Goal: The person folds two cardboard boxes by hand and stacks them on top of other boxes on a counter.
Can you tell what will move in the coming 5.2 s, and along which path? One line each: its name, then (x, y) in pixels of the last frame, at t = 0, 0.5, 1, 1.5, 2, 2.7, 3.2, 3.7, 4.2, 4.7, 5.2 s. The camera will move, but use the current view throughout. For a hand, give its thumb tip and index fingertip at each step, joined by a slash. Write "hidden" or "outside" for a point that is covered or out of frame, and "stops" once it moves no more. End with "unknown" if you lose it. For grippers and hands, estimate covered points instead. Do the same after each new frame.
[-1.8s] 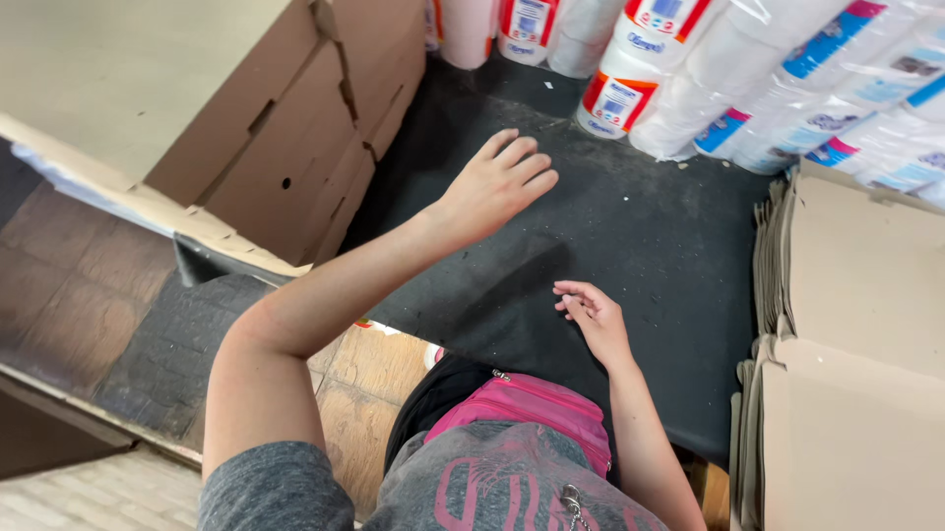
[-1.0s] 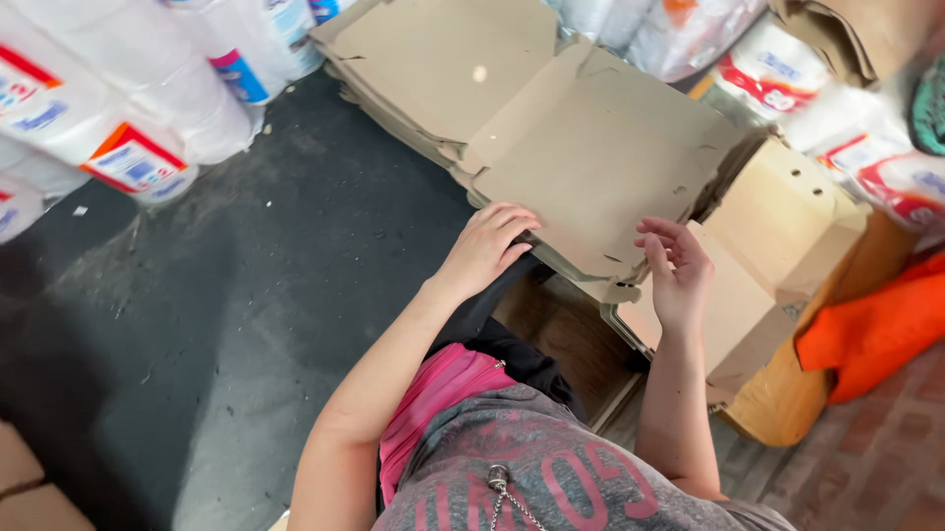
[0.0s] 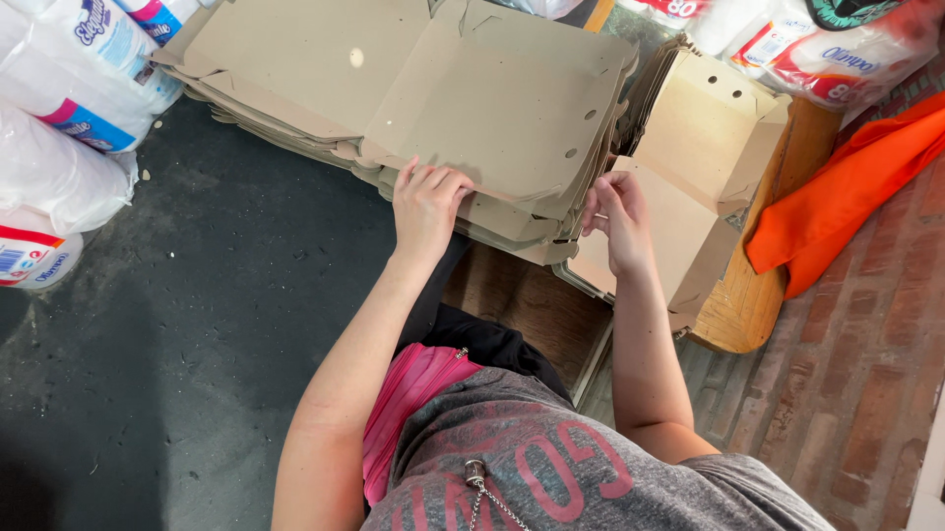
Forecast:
brown cardboard folding box: (413, 86) (412, 88) (423, 61) (432, 90) (434, 61) (296, 64) (119, 218) (139, 269) (141, 271) (149, 267) (155, 264)
left hand: (470, 185)/(465, 190) (445, 190)/(436, 177) (283, 138)/(274, 105) (289, 138)/(288, 116) (274, 127)/(279, 103) (72, 219)/(27, 147) outside outside (332, 406)/(311, 409) (291, 378)/(291, 378) (307, 371)/(284, 369)
right hand: (605, 182)/(602, 184) (559, 165)/(559, 146) (604, 153)/(604, 144) (621, 202)/(629, 167) (616, 215)/(639, 176) (542, 206)/(574, 166) (354, 345)/(365, 353) (304, 402)/(311, 399) (335, 398)/(317, 387) (388, 275)/(359, 262) (347, 278)/(348, 272)

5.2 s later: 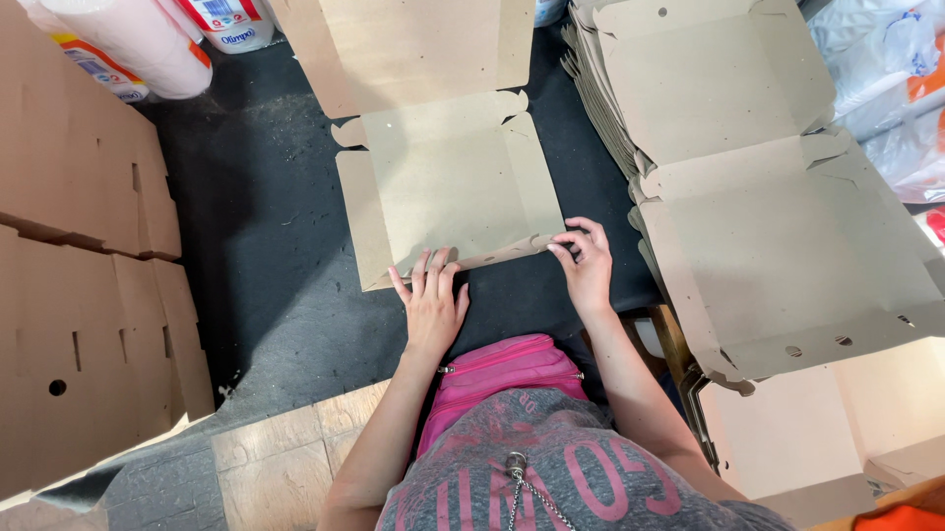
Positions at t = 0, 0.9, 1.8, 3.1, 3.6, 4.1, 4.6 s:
brown cardboard folding box: (431, 121) (428, 114) (430, 116) (430, 118) (428, 117) (442, 144) (442, 169)
left hand: (465, 284)/(456, 268) (465, 288)/(460, 271) (397, 279)/(398, 277) (414, 271)/(419, 273) (441, 280)/(430, 251) (396, 305)/(402, 302) (433, 324)/(425, 313)
right hand: (550, 246)/(556, 242) (485, 266)/(494, 240) (428, 273)/(434, 272) (428, 274)/(429, 268) (446, 256)/(441, 251) (594, 178)/(596, 160) (559, 151)/(550, 161)

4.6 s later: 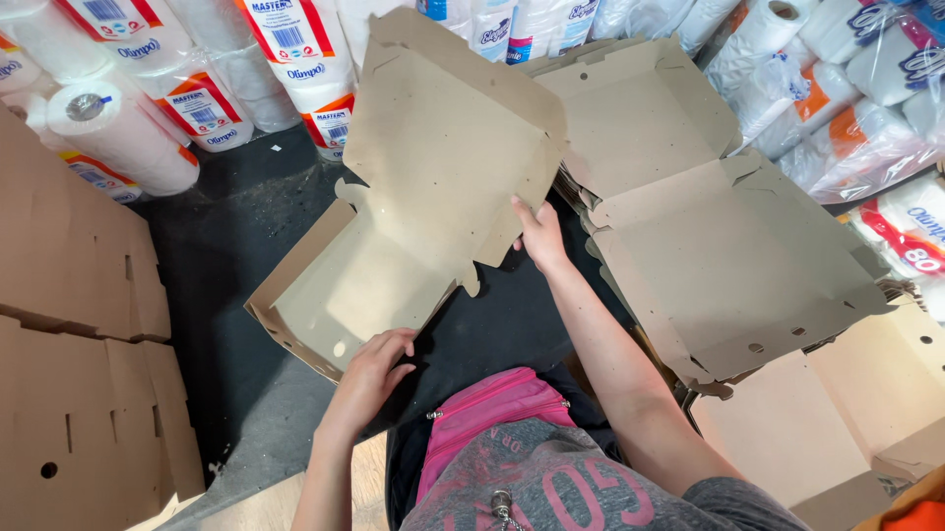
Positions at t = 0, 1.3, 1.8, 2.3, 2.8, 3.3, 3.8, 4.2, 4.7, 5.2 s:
brown cardboard folding box: (411, 229) (457, 220) (448, 222) (435, 227) (370, 269) (362, 269) stops
left hand: (417, 372)/(407, 361) (418, 318)/(411, 313) (417, 322)/(412, 313) (380, 326)/(387, 326) (319, 376)/(330, 381) (429, 337)/(434, 325) (426, 329)/(427, 319) stops
right hand: (513, 201)/(506, 211) (472, 283)/(478, 297) (449, 288)/(462, 301) (449, 310)/(459, 314) (514, 309)/(527, 278) (523, 306)/(544, 276) (546, 283)/(544, 277) (542, 279)/(540, 275) (531, 290)/(526, 290) (523, 297)/(521, 294)

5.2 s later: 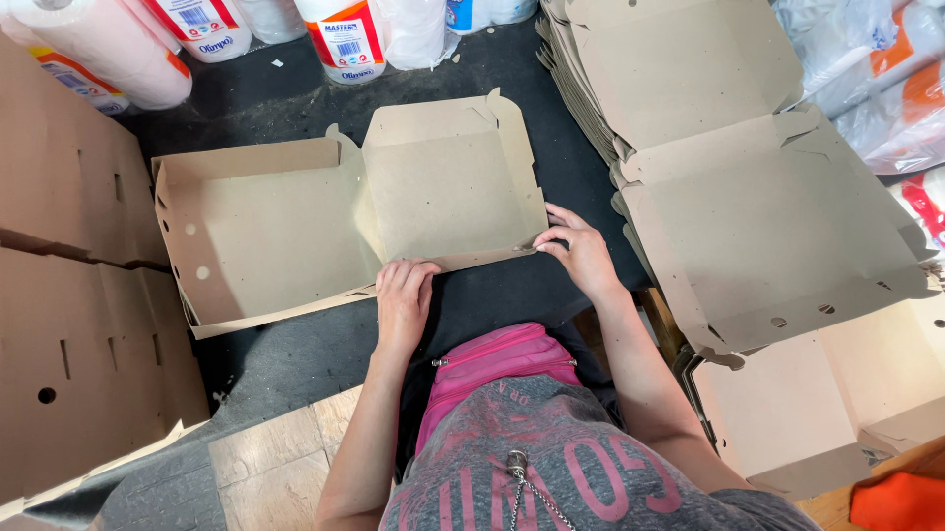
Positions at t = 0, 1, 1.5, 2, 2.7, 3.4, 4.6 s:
brown cardboard folding box: (366, 209) (367, 208) (366, 210) (365, 205) (424, 201) (432, 185) (348, 173)
left hand: (432, 273)/(437, 270) (425, 274)/(437, 272) (428, 273)/(438, 273) (429, 264)/(435, 260) (408, 124)/(394, 103) (369, 66)/(392, 75) (223, 314)/(249, 248)
right hand: (537, 246)/(536, 243) (534, 242)/(532, 243) (529, 250)/(525, 247) (547, 226)/(567, 203) (539, 249)/(548, 210) (580, 219)/(585, 182) (470, 287)/(468, 284)

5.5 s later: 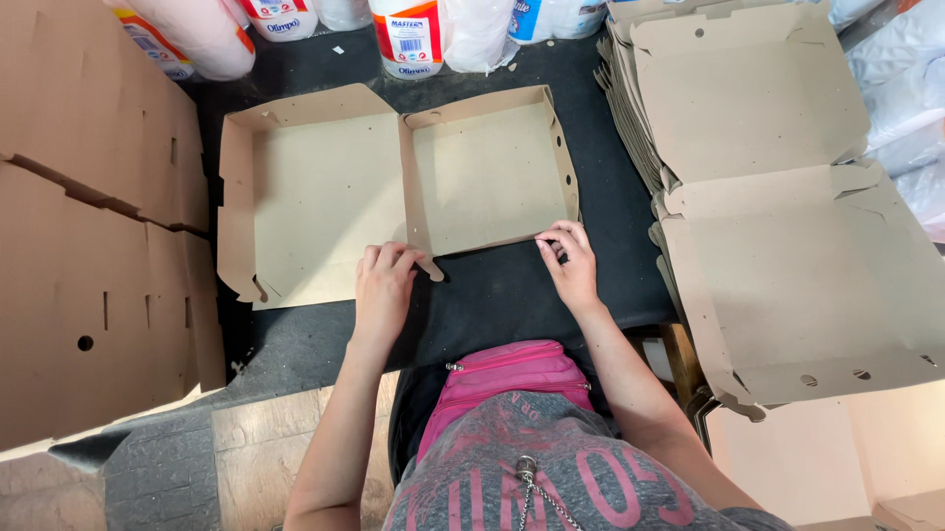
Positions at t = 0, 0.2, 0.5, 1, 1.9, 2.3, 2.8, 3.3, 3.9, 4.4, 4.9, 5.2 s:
brown cardboard folding box: (406, 184) (404, 183) (410, 183) (405, 186) (419, 179) (459, 177) (519, 183) (515, 188) (520, 181) (518, 180) (521, 180) (511, 191)
left hand: (408, 269)/(421, 255) (422, 263)/(419, 260) (439, 257)/(430, 259) (425, 259)/(419, 259) (450, 252)/(443, 255) (465, 287)/(456, 237) (428, 277)/(434, 255) (337, 292)/(361, 267) (352, 291)/(348, 288) (380, 274)/(371, 275) (384, 269)/(341, 248) (353, 241)/(327, 229)
right hand: (540, 239)/(539, 236) (541, 240)/(539, 238) (545, 240)/(544, 238) (487, 247)/(495, 235) (476, 247)/(484, 238) (521, 231)/(531, 222) (511, 286)/(508, 263) (502, 299)/(492, 284) (507, 248)/(504, 248) (504, 248)/(504, 249) (509, 249)/(506, 248) (501, 273)/(496, 268)

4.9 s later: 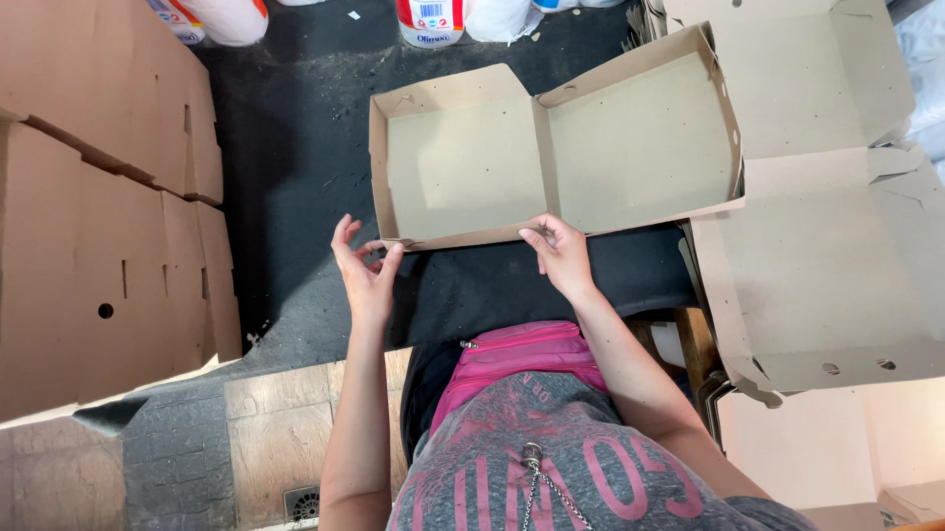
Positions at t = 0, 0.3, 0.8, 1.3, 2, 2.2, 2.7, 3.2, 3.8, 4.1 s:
brown cardboard folding box: (543, 159) (532, 170) (516, 154) (519, 170) (500, 173) (499, 173) (496, 176) (489, 180) (428, 205) (263, 217)
left hand: (400, 247)/(357, 225) (369, 218)/(342, 205) (418, 122)/(356, 55) (453, 252)/(463, 205) (428, 244)/(419, 217) (431, 246)/(413, 220) (424, 248)/(414, 230) (417, 251)/(403, 227) (372, 294)/(378, 275) (273, 395)/(280, 358)
right hand: (528, 230)/(524, 229) (520, 255)/(515, 250) (633, 228)/(675, 197) (617, 232)/(608, 217) (587, 231)/(591, 214) (584, 234)/(588, 215) (578, 234)/(582, 221) (554, 251)/(565, 229) (575, 224)/(560, 206) (535, 241)/(518, 221)

